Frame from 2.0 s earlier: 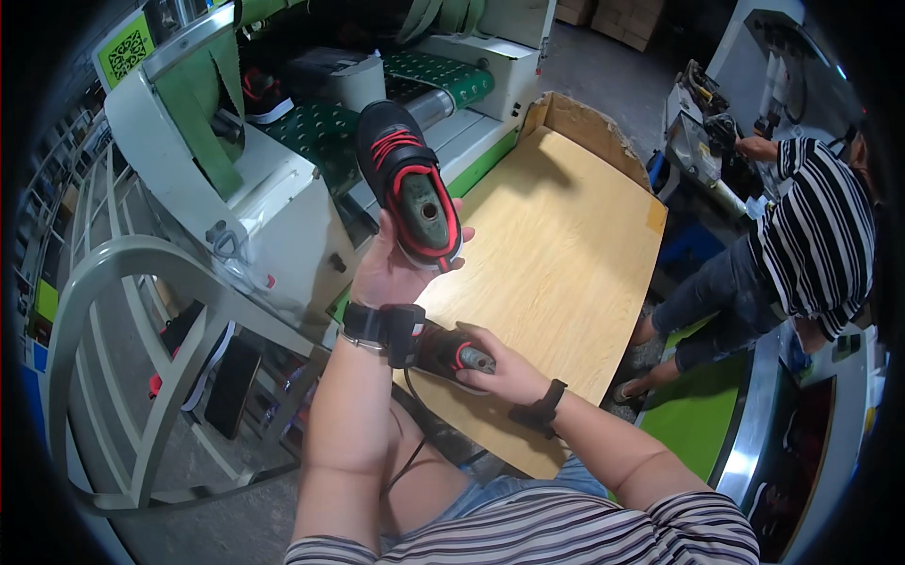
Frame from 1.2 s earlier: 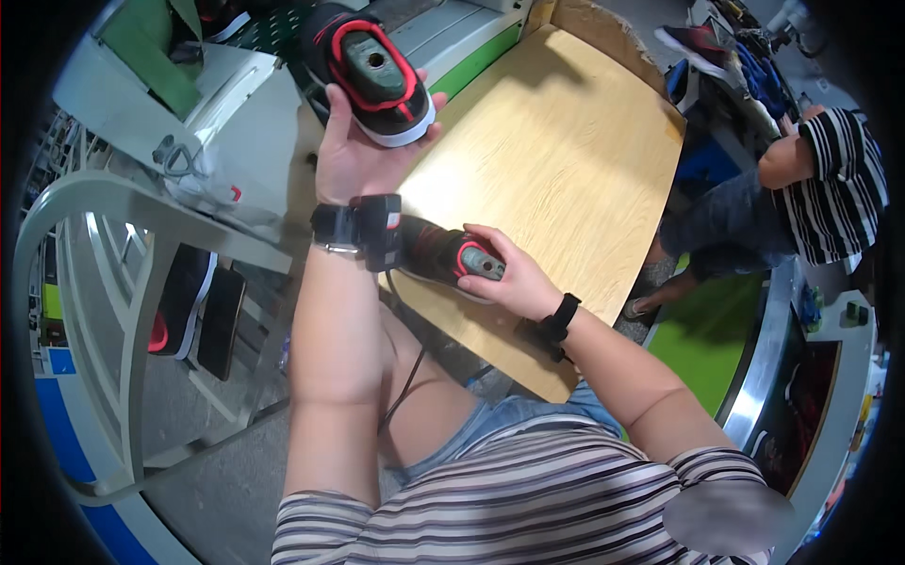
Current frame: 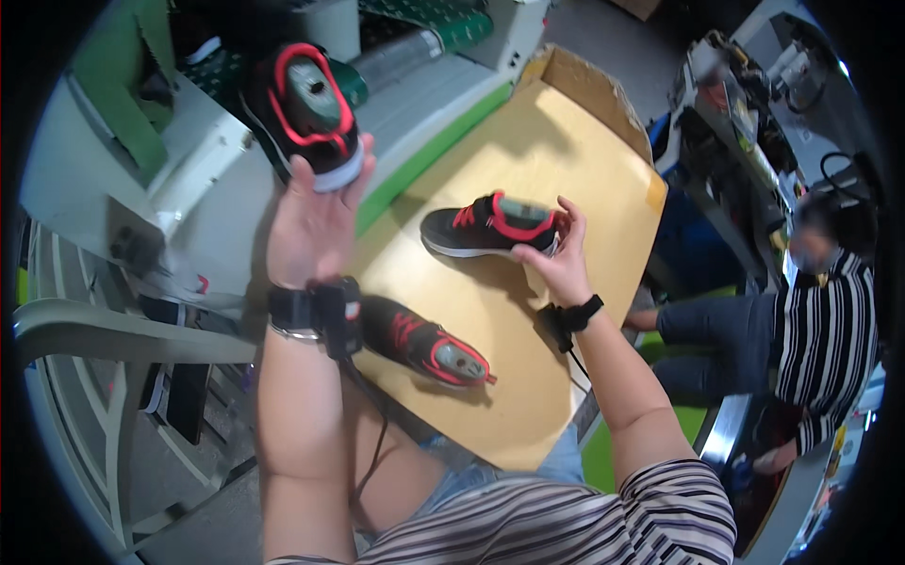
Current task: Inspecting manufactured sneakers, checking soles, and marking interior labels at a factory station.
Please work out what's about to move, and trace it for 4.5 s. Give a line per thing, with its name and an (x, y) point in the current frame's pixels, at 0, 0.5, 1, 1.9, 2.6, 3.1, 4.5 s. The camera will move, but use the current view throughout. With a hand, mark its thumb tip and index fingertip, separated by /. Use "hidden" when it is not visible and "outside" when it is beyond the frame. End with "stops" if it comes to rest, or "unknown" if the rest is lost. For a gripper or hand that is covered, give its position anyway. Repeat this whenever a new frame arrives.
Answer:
black sneaker with red trim: (301, 113) (260, 72) stops
black sneaker with red trim: (492, 229) (499, 232) outside outside outside outside hidden
black sneaker with red trim: hidden hidden hidden hidden (653, 191) (468, 205) (303, 97)
left hand: (289, 155)/(332, 123) (315, 162)/(353, 129) outside outside (404, 202)/(431, 210) (363, 183)/(375, 184) (278, 122)/(355, 91)
right hand: (515, 250)/(559, 201) (523, 248)/(536, 216) (426, 10)/outside unknown

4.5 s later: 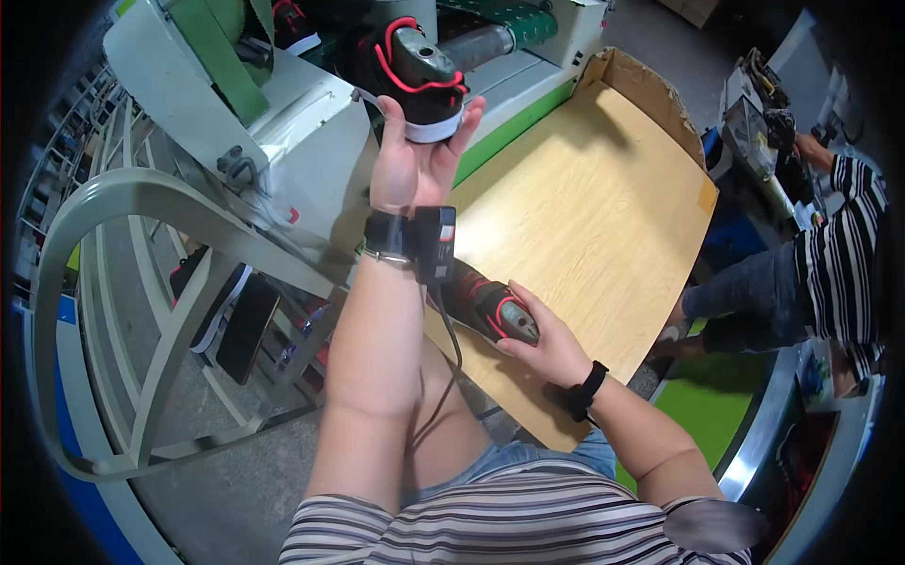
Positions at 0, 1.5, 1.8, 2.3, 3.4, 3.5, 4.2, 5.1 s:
black sneaker with red trim: (488, 307) (491, 335) (491, 335) (491, 335) (491, 335) (491, 335) (565, 120) (405, 48)
black sneaker with red trim: (407, 78) (407, 75) (400, 77) outside stops
black sneaker with red trim: hidden (617, 133) (598, 153) (559, 152) outside stops
left hand: (374, 97)/(439, 80) (377, 117)/(413, 96) (382, 118)/(418, 95) (392, 122)/(434, 98) (424, 138)/(446, 118) (422, 133)/(444, 114) (530, 124)/(578, 140) (423, 63)/(465, 54)
right hand: (503, 348)/(515, 290) (549, 149)/(563, 119) (590, 152)/(620, 147) (570, 173)/(574, 135) (507, 132)/(506, 80) (512, 198)/(507, 139) (626, 197)/(636, 150) (547, 125)/(572, 139)

